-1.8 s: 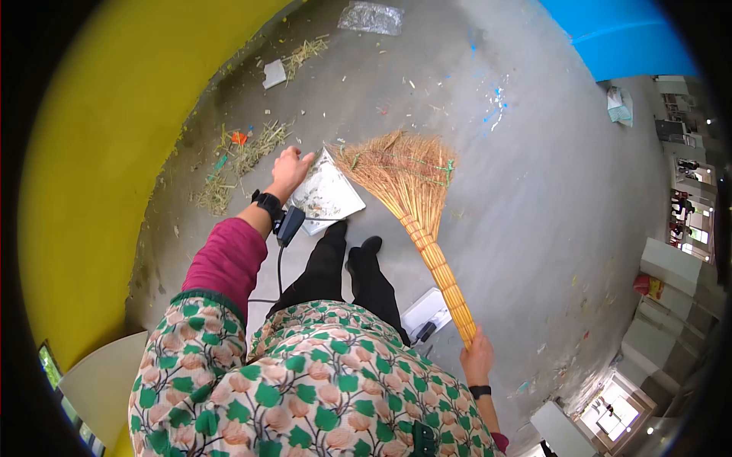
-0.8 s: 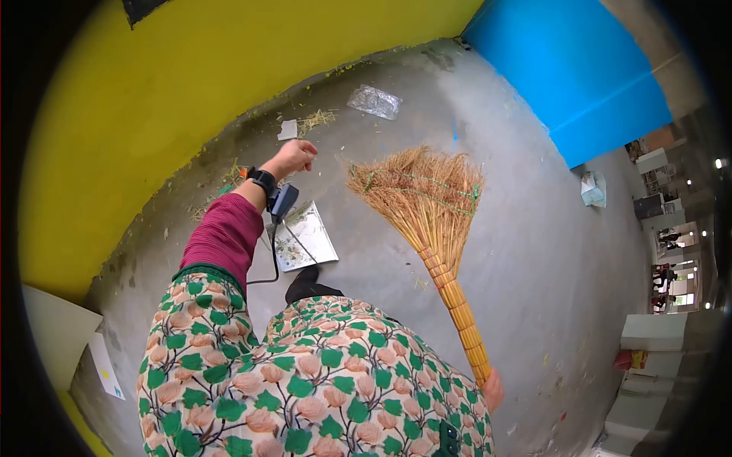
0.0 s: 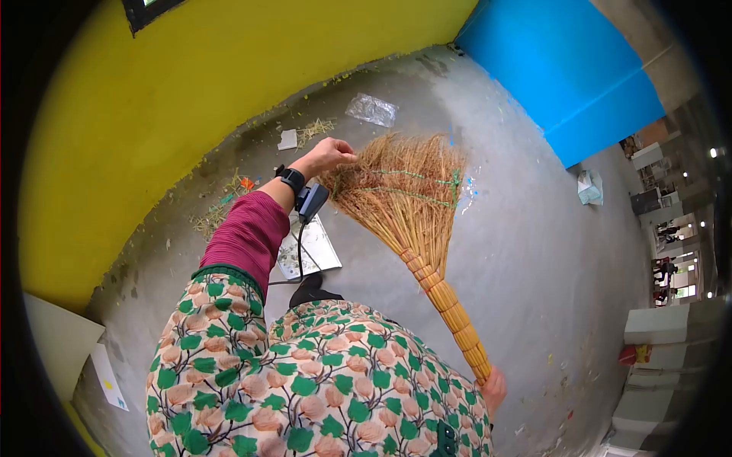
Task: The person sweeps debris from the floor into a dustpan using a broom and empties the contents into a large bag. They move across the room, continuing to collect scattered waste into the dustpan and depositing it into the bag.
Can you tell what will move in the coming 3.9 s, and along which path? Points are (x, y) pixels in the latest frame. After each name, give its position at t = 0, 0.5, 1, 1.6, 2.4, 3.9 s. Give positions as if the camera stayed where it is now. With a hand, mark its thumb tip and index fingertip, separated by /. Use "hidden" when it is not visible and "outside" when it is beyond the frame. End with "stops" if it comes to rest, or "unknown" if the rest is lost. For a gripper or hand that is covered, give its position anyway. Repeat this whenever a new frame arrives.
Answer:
straw broom: (416, 246) (407, 249) (399, 255) (404, 253) (403, 254) (453, 303)
metal dustpan with long handle: (310, 248) (310, 248) (310, 248) (310, 248) (310, 248) (346, 229)
left hand: (350, 156)/(343, 153) (376, 130)/(367, 130) (383, 137)/(376, 137) (321, 148)/(313, 148) (287, 182)/(277, 185) (355, 221)/(340, 222)
right hand: (484, 381)/(494, 369) (500, 373)/(507, 364) (510, 366)/(514, 359) (494, 375)/(498, 370) (482, 369)/(487, 363) (437, 347)/(435, 349)

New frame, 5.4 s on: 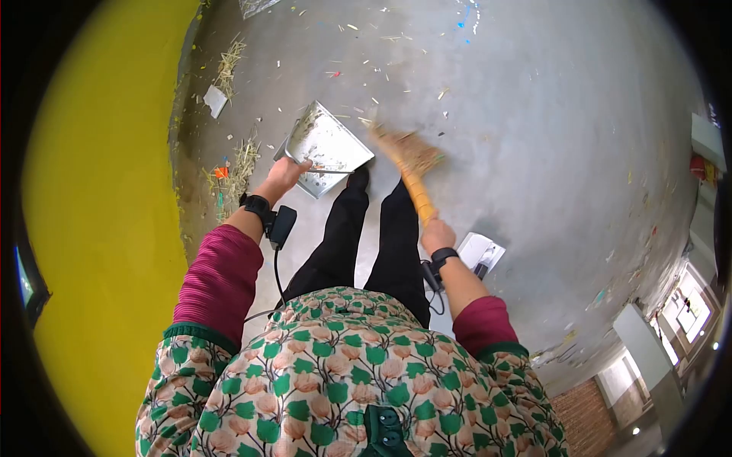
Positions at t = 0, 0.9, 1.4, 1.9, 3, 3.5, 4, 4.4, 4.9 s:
straw broom: (412, 177) (392, 159) (398, 167) (493, 152) (447, 119) (431, 158) (357, 182) (353, 188) (446, 156)
metal dustpan with long handle: (326, 150) (310, 163) (322, 159) (368, 124) (333, 142) (315, 149) (303, 146) (304, 146) (318, 141)
left hand: (308, 161)/(297, 168) (294, 176)/(290, 186) (300, 172)/(297, 188) (338, 144)/(326, 156) (304, 166)/(296, 179) (285, 169)/(277, 180) (275, 174)/(267, 182) (265, 174)/(258, 183) (287, 165)/(279, 171)
right hand: (434, 229)/(441, 217) (428, 217)/(433, 197) (432, 253)/(439, 230) (484, 212)/(490, 208) (463, 181)/(469, 161) (449, 238)/(456, 212) (395, 270)/(394, 249) (373, 247)/(376, 235) (463, 262)/(469, 246)

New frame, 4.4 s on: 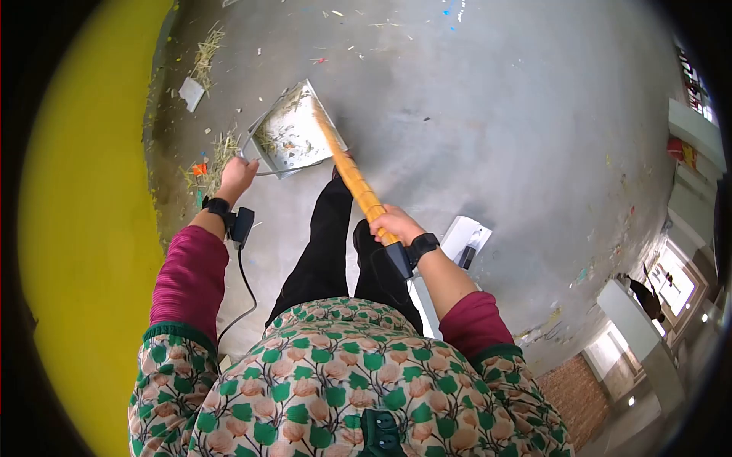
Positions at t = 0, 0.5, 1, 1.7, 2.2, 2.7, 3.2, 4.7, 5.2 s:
straw broom: (350, 171) (442, 137) (488, 88) (475, 49) (442, 85) (414, 107) (378, 153) (448, 154) (479, 168)
metal dustpan with long handle: (294, 131) (309, 126) (371, 93) (375, 90) (355, 102) (326, 122) (302, 149) (327, 147) (401, 97)
left hand: (255, 162)/(246, 172) (278, 152)/(268, 159) (321, 122)/(320, 132) (340, 129)/(338, 144) (316, 140)/(313, 156) (287, 155)/(289, 171) (284, 189)/(285, 204) (304, 174)/(296, 184) (357, 109)/(340, 117)
right hand: (375, 231)/(375, 219) (465, 240)/(469, 224) (509, 164)/(513, 135) (507, 111)/(500, 87) (504, 148)/(490, 118) (477, 162)/(462, 136) (445, 192)/(432, 171) (480, 244)/(478, 225) (477, 226)/(477, 217)

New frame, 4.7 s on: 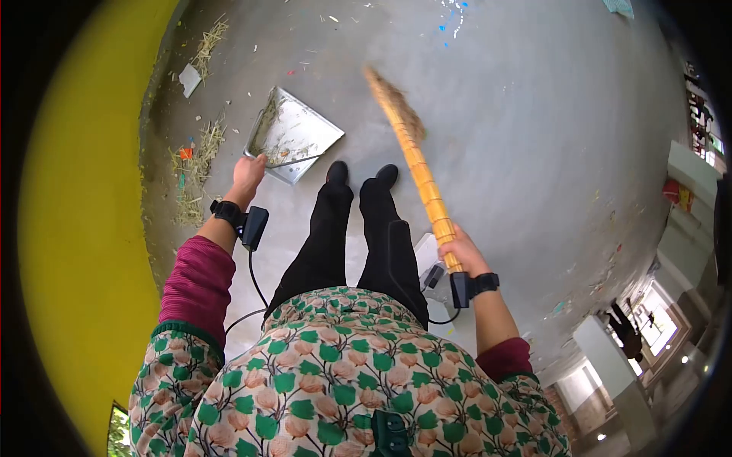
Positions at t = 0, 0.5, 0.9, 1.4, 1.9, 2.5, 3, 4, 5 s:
straw broom: (412, 151) (450, 173) (452, 174) (435, 136) (412, 129) (527, 163) (505, 103) (467, 51) (387, 48)
metal dustpan with long handle: (292, 135) (374, 95) (374, 99) (374, 99) (368, 93) (391, 79) (418, 65) (380, 61) (327, 62)
left hand: (264, 157)/(257, 168) (324, 99)/(308, 106) (316, 90)/(300, 97) (315, 87)/(299, 96) (315, 91)/(302, 101) (338, 75)/(338, 76) (377, 57)/(362, 66) (336, 74)/(328, 88) (298, 88)/(297, 104)
right hand: (440, 250)/(440, 230) (441, 232)/(443, 224) (451, 245)/(451, 231) (458, 211)/(452, 194) (421, 188)/(421, 178) (517, 188)/(516, 188) (532, 153)/(526, 145) (473, 85)/(471, 77) (437, 76)/(430, 70)

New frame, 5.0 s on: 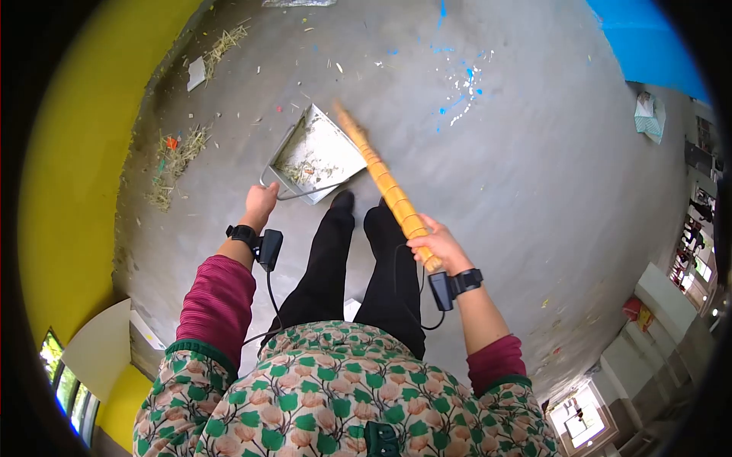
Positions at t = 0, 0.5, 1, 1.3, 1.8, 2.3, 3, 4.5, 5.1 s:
straw broom: (381, 174) (396, 150) (388, 90) (360, 179) (327, 122) (311, 175) (319, 73) outside outside
metal dustpan with long handle: (317, 153) (318, 145) (311, 146) (292, 158) (254, 202) (252, 223) (255, 216) (288, 18) (290, 21)
clear crinkled plastic wrapper: (300, 2) (300, 2) (300, 2) (300, 2) (300, 2) (300, 2) (300, 2) (300, 2) outside
left hand: (275, 185)/(271, 197) (270, 186)/(270, 195) (271, 186)/(271, 196) (273, 185)/(272, 197) (237, 233)/(242, 243) (249, 247)/(255, 253) (242, 274)/(253, 276) (240, 96)/(258, 104) (276, 59)/(280, 77)
right hand: (413, 243)/(417, 215) (434, 206)/(435, 178) (425, 143)/(424, 126) (431, 234)/(424, 204) (367, 169)/(368, 149) (386, 227)/(382, 193) (375, 91)/(372, 96) outside outside

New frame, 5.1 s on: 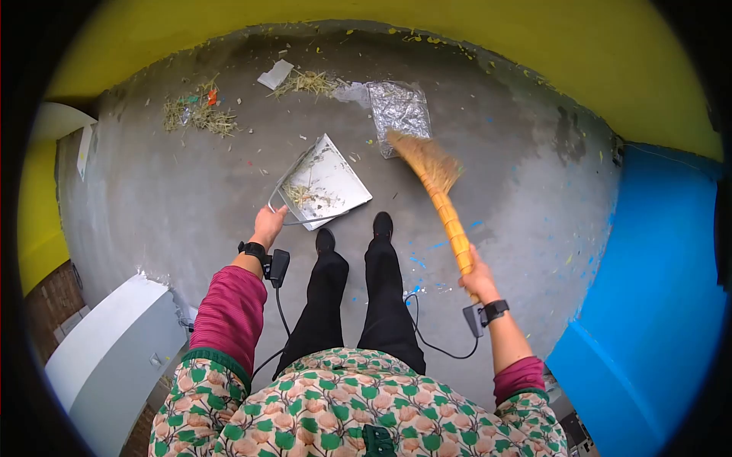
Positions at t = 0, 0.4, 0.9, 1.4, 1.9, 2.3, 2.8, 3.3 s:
straw broom: (438, 192) (409, 184) (425, 133) (400, 165) (361, 211) (374, 204) (363, 198) (308, 143)
metal dustpan with long handle: (323, 183) (324, 184) (318, 183) (311, 186) (303, 186) (306, 189) (281, 201) (231, 211)
clear crinkled plastic wrapper: (399, 117) (370, 116) (351, 130) (330, 162) (311, 198) (323, 194) (317, 199) (275, 215)
left hand: (284, 206)/(276, 215) (283, 211)/(275, 213) (278, 214)/(272, 214) (279, 215)/(273, 214) (282, 216)/(278, 214) (283, 215)/(279, 213) (261, 227)/(259, 231) (233, 239)/(236, 241)
right hand: (461, 279)/(473, 244) (439, 242)/(440, 216) (447, 196)/(450, 171) (448, 243)/(447, 209) (425, 264)/(417, 234) (406, 269)/(413, 236) (399, 293)/(407, 253) (370, 224)/(379, 204)

